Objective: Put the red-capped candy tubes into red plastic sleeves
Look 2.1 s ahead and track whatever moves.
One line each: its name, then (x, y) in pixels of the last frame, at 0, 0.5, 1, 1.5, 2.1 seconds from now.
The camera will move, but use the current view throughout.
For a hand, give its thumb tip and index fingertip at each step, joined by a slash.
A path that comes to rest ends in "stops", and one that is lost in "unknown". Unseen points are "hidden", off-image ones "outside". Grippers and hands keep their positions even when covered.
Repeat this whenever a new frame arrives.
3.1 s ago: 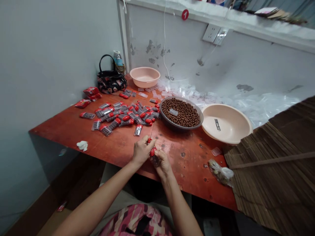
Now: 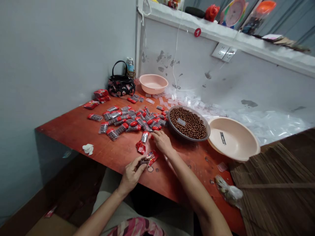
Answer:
red tube cap: (161, 147) (157, 144) (152, 154) (149, 159) (150, 155)
right hand: (155, 138)/(151, 134) (156, 147)/(154, 142) (154, 157)/(151, 151) (151, 162)/(149, 161) (150, 160)/(149, 149)

